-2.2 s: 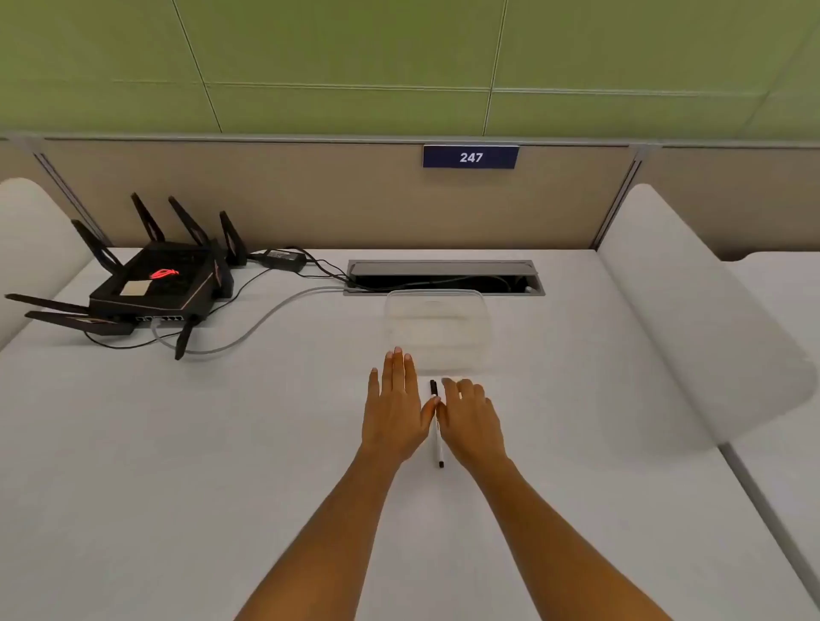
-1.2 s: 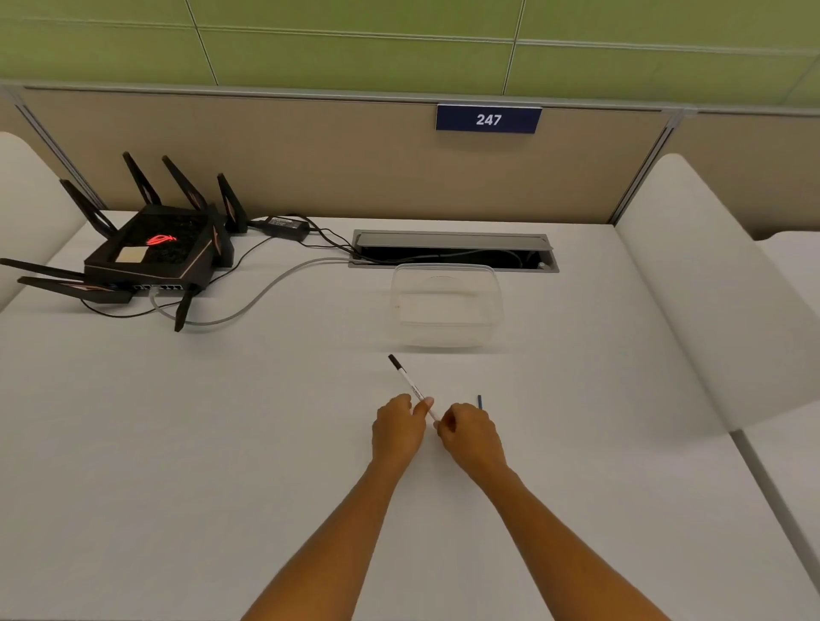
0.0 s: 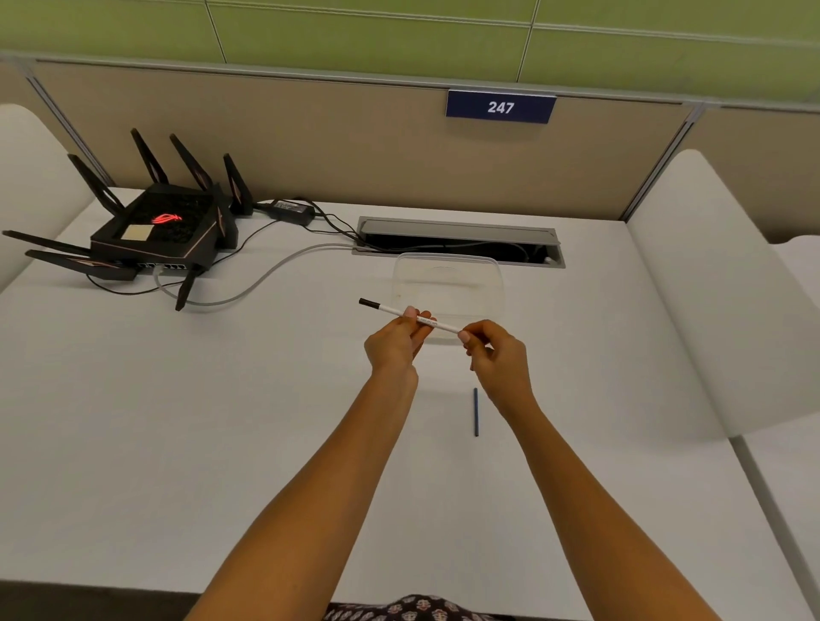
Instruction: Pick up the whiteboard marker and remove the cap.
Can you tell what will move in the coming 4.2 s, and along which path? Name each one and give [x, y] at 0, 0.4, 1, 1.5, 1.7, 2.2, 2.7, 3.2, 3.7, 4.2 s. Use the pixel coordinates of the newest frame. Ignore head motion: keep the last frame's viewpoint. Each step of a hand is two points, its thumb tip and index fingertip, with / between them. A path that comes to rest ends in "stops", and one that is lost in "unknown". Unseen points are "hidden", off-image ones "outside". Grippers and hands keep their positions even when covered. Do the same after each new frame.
white marker with black cap: [413, 318] [420, 309] [418, 303] [415, 301] [414, 301] [415, 298] [416, 297] [415, 296] [415, 295] [415, 286]
left hand: [418, 311]/[420, 317] [421, 305]/[428, 306] [419, 297]/[426, 298] [416, 296]/[423, 296] [414, 295]/[421, 296] [415, 293]/[422, 294] [417, 292]/[424, 292] [416, 291]/[425, 292] [416, 290]/[425, 289] [421, 284]/[428, 285]
right hand: [465, 333]/[461, 338] [474, 316]/[465, 333] [475, 313]/[470, 314] [473, 308]/[468, 313] [475, 309]/[465, 317] [471, 311]/[466, 312] [474, 309]/[469, 308] [474, 308]/[469, 307] [474, 307]/[470, 306] [472, 300]/[467, 305]

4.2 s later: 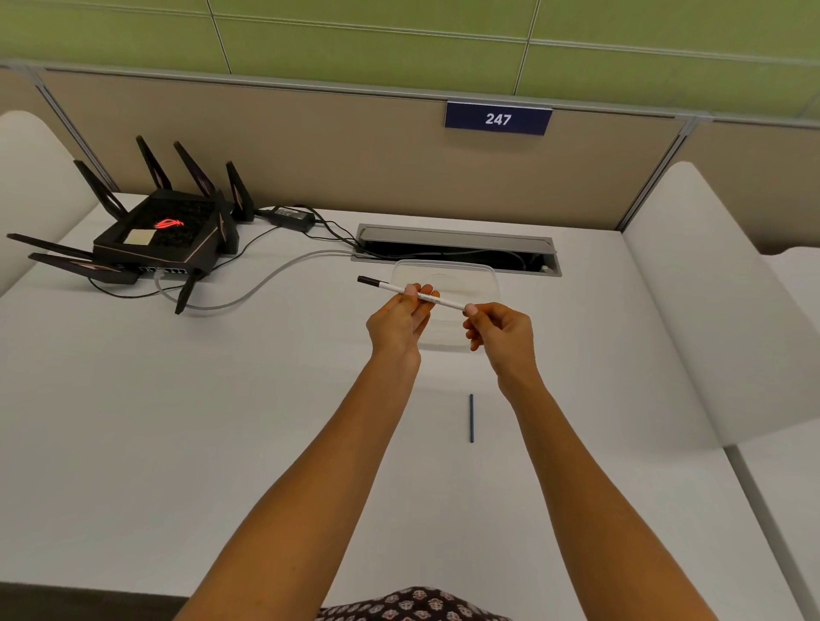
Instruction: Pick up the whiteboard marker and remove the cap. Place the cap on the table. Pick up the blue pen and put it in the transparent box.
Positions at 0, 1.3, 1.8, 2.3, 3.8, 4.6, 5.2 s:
white marker with black cap: [411, 292] [375, 303] [380, 318] [414, 336] [448, 316] [414, 364] [376, 359]
left hand: [417, 290]/[424, 291] [378, 299]/[387, 299] [384, 314]/[392, 315] [424, 340]/[427, 340] [392, 428]/[374, 397] [409, 363]/[404, 354] [378, 359]/[377, 357]
right hand: [467, 306]/[462, 311] [525, 423]/[521, 416] [515, 381]/[514, 380] [420, 352]/[424, 354] [431, 341]/[431, 337] [420, 390]/[425, 392] [436, 384]/[429, 381]

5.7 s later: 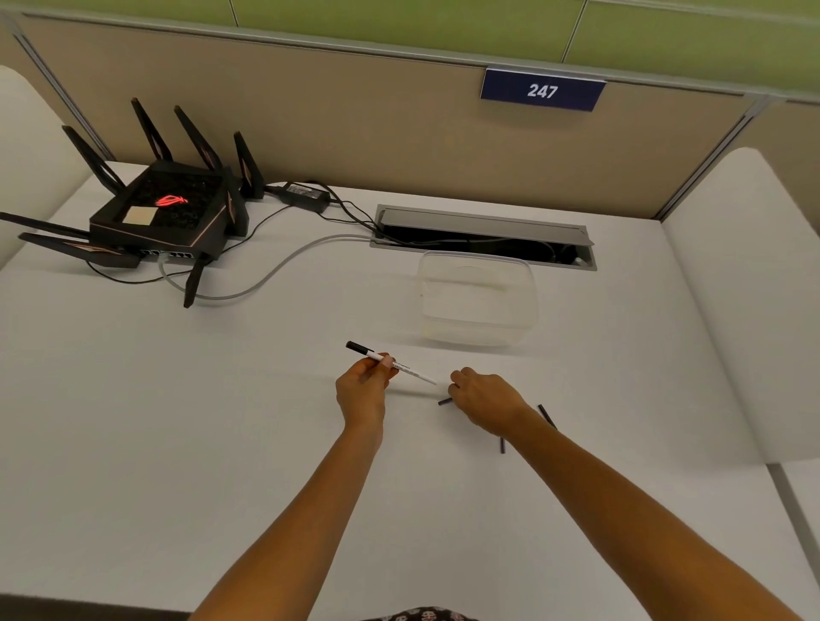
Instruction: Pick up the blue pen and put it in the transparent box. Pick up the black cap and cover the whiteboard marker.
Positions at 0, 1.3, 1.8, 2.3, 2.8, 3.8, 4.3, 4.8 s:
white marker with black cap: [391, 364] [398, 348] [393, 347] [398, 345] [418, 356] [416, 370] [415, 362] [421, 361]
thin blue pen refill: [502, 443] [502, 443] [502, 443] [502, 443] [502, 443] [496, 425] [498, 390] [491, 379]
blue and white pen refill: [448, 399] [428, 295] [424, 305] [427, 313] stops
left hand: [390, 362]/[389, 361] [394, 346]/[396, 344] [388, 344]/[390, 343] [394, 344]/[397, 342] [412, 356]/[415, 352] [410, 368]/[415, 366] [408, 361]/[412, 362] [415, 361]/[419, 360]
right hand: [469, 394]/[463, 394] [431, 296]/[437, 300] [430, 306]/[435, 307] [465, 286]/[470, 292] [501, 337]/[513, 345] [506, 428]/[510, 430] [500, 395]/[497, 394] [497, 389]/[495, 388]

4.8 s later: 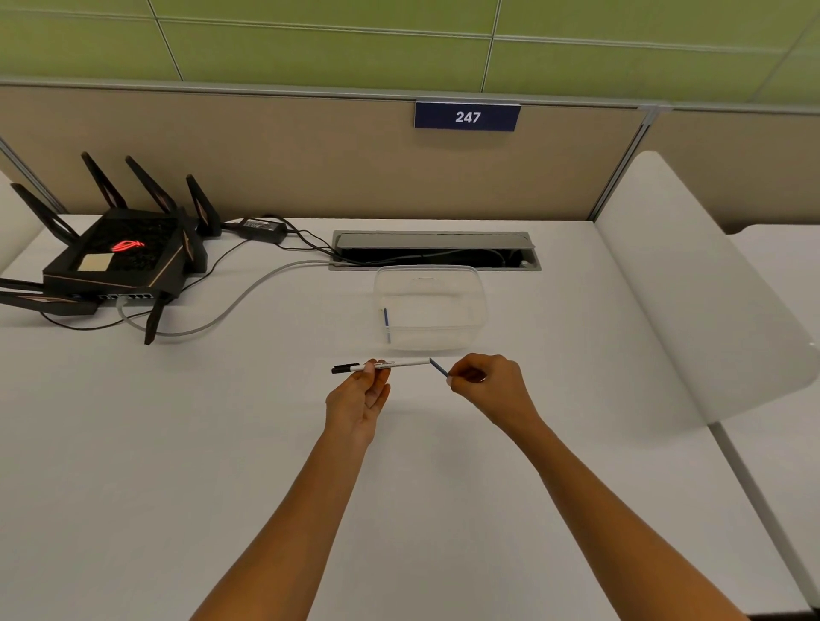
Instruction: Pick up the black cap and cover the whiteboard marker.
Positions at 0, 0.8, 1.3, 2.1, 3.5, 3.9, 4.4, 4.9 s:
white marker with black cap: [381, 366] [393, 370] [390, 370] [391, 372] [390, 364] [399, 364] stops
small black end cap: [511, 411] [511, 411] [511, 411] [500, 399] [448, 364] stops
left hand: [374, 367]/[379, 366] [385, 370]/[391, 367] [383, 371]/[387, 372] [384, 372]/[388, 374] [382, 365]/[386, 365] [391, 364]/[395, 362] stops
right hand: [452, 382]/[449, 381] [447, 371]/[442, 365] [510, 354]/[503, 357] [513, 409]/[506, 409] [460, 369]/[451, 363] [455, 365]/[449, 359] [463, 363]/[455, 358] [460, 352]/[453, 367]

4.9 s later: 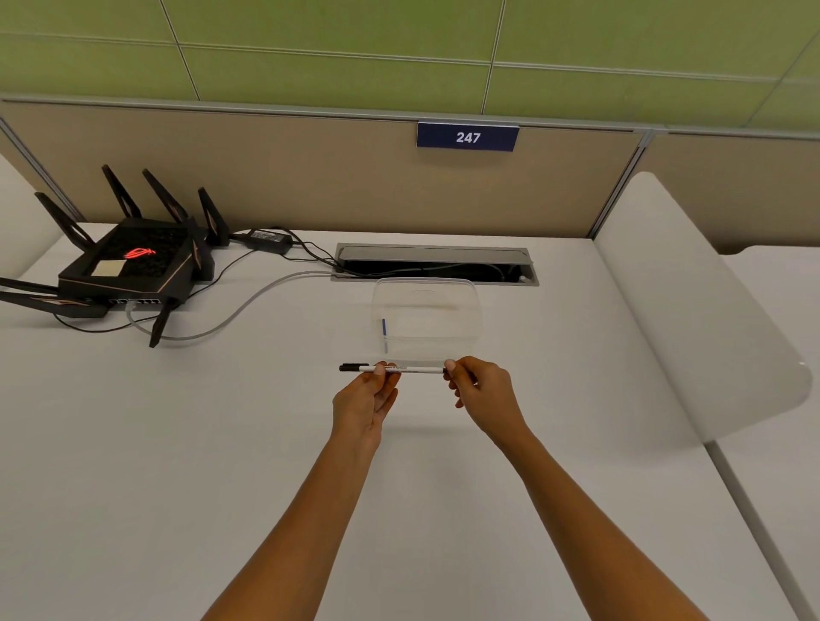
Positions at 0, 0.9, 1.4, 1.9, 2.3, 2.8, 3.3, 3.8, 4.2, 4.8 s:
white marker with black cap: [393, 369] [392, 366] [389, 368] [394, 372] [397, 374] [397, 372] [396, 374] [400, 376] [399, 374] [410, 381]
left hand: [384, 369]/[389, 367] [383, 365]/[386, 362] [380, 366]/[384, 364] [384, 370]/[389, 367] [387, 372]/[392, 369] [386, 371]/[390, 367] [384, 374]/[388, 369] [389, 376]/[393, 373] [390, 370]/[396, 368] [402, 375]/[405, 370]
right hand: [451, 362]/[443, 376] [450, 362]/[443, 376] [449, 366]/[443, 375] [456, 367]/[447, 389] [460, 370]/[452, 388] [461, 368]/[452, 381] [463, 369]/[452, 379] [467, 381]/[461, 384] [462, 389]/[452, 396] [433, 386]/[429, 388]

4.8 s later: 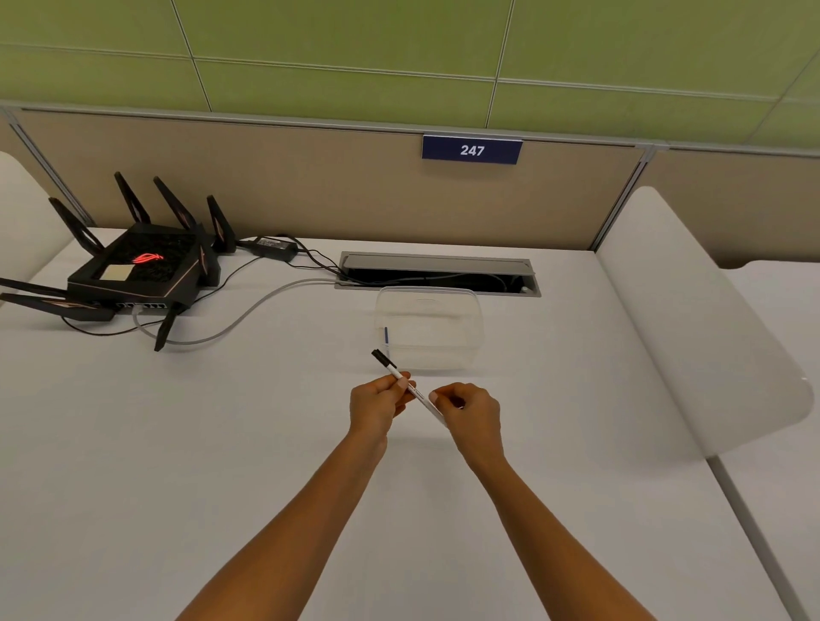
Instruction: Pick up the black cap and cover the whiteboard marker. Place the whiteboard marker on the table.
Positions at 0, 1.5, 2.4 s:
white marker with black cap: [411, 389] [417, 416] [418, 419]
left hand: [404, 383]/[407, 378] [412, 400]/[412, 403] [407, 406]/[411, 408]
right hand: [434, 395]/[430, 397] [418, 406]/[418, 421] [416, 412]/[417, 422]

